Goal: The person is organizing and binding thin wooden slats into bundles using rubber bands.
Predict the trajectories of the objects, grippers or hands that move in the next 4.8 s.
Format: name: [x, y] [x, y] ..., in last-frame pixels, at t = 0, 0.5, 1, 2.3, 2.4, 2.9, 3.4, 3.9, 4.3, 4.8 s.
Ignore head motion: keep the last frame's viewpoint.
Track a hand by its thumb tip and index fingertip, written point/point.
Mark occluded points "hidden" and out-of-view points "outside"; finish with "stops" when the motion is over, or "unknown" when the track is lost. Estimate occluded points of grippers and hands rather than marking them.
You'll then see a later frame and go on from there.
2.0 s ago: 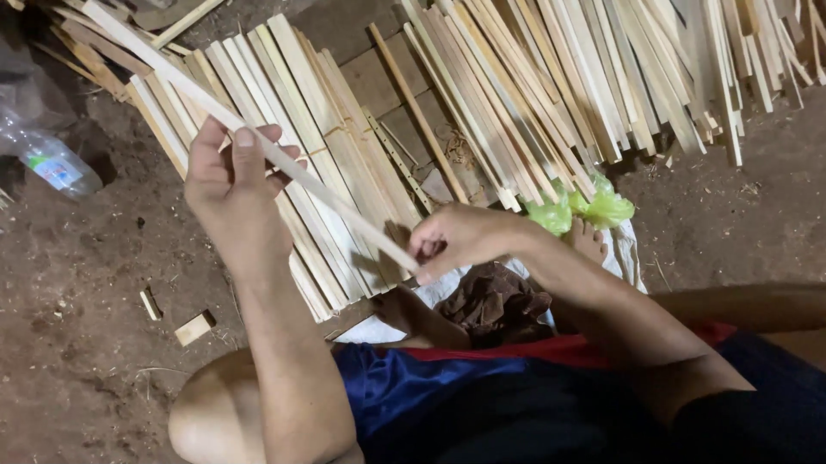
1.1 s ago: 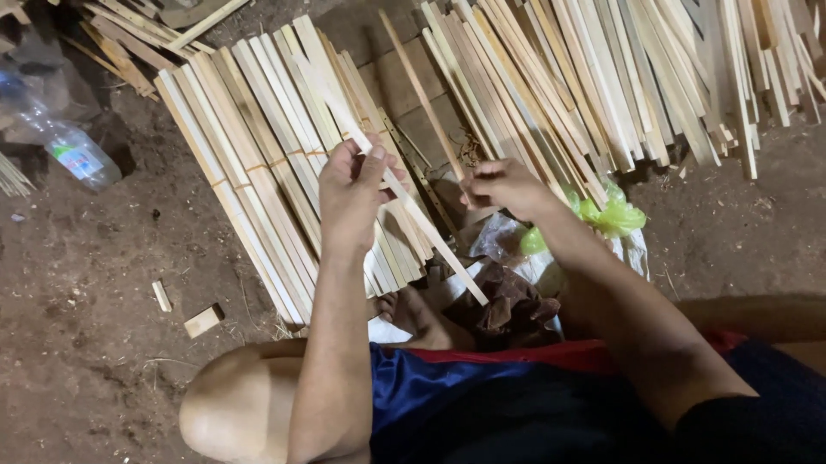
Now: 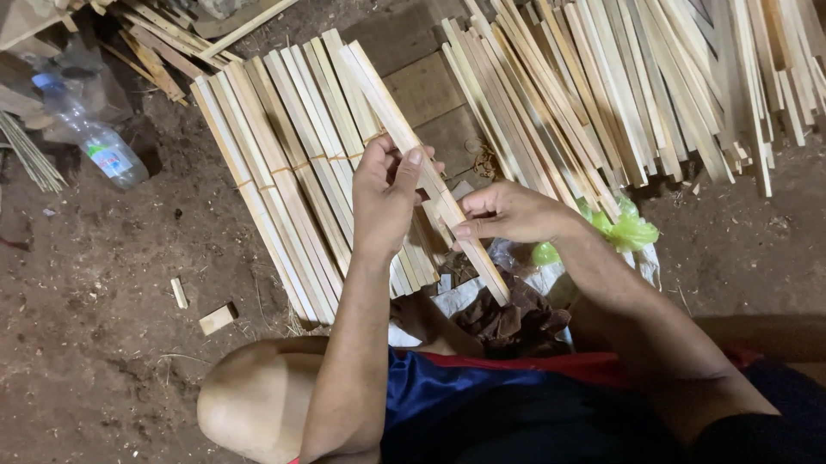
pale wooden slat bundle: [422, 174] [408, 199] [406, 197] [427, 216] [432, 218] [444, 223] [478, 250] [424, 215] [421, 192] [520, 234]
orange rubber band: hidden hidden [470, 146] [460, 154] [455, 155] [469, 163] [450, 190] [432, 218] hidden hidden
left hand: [410, 151]/[409, 141] [385, 139]/[405, 130] [413, 142]/[418, 150] [449, 164]/[436, 161] [455, 164]/[450, 169] [467, 180]/[470, 193] [519, 215]/[518, 178] [427, 157]/[429, 147] [422, 150]/[426, 168] [556, 220]/[531, 222]
right hand: [455, 234]/[471, 242] [467, 179]/[464, 188] [483, 168]/[480, 158] [469, 152]/[469, 159] [470, 153]/[466, 164] [490, 133]/[489, 168] [550, 50]/[524, 63] [463, 230]/[447, 230] [547, 131]/[495, 115] [768, 19]/[640, 46]

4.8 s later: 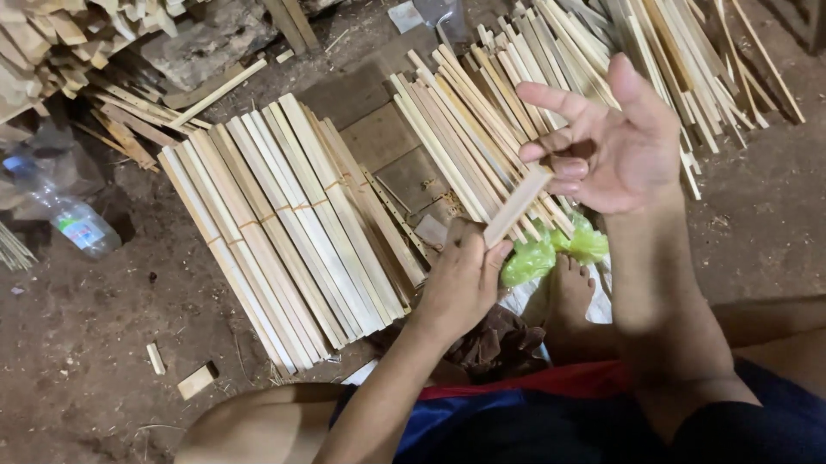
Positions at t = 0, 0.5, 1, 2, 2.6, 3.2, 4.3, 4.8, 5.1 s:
pale wooden slat bundle: [475, 258] [443, 250] [478, 197] [423, 156] [328, 204] [269, 227] [268, 212] stops
orange rubber band: hidden hidden hidden [420, 146] [319, 192] [254, 213] [262, 201] stops
pair of cream wooden slats: [450, 170] [450, 170] [450, 170] [450, 170] [450, 170] [450, 170] [450, 170] [450, 170] [444, 151]
left hand: [504, 242]/[485, 246] [469, 241]/[452, 217] [475, 244]/[470, 233] [426, 209]/[438, 217] [227, 230]/[210, 229] [244, 230]/[203, 232] [433, 202]/[426, 189] [442, 206]/[437, 199] [439, 207]/[434, 200]
right hand: [624, 66]/[531, 93] [466, 243]/[448, 235] [491, 119]/[476, 133] [425, 188]/[426, 189] [336, 226]/[343, 214] [282, 231]/[267, 212] [485, 198]/[486, 195] [479, 211]/[491, 202] [485, 211]/[493, 207]

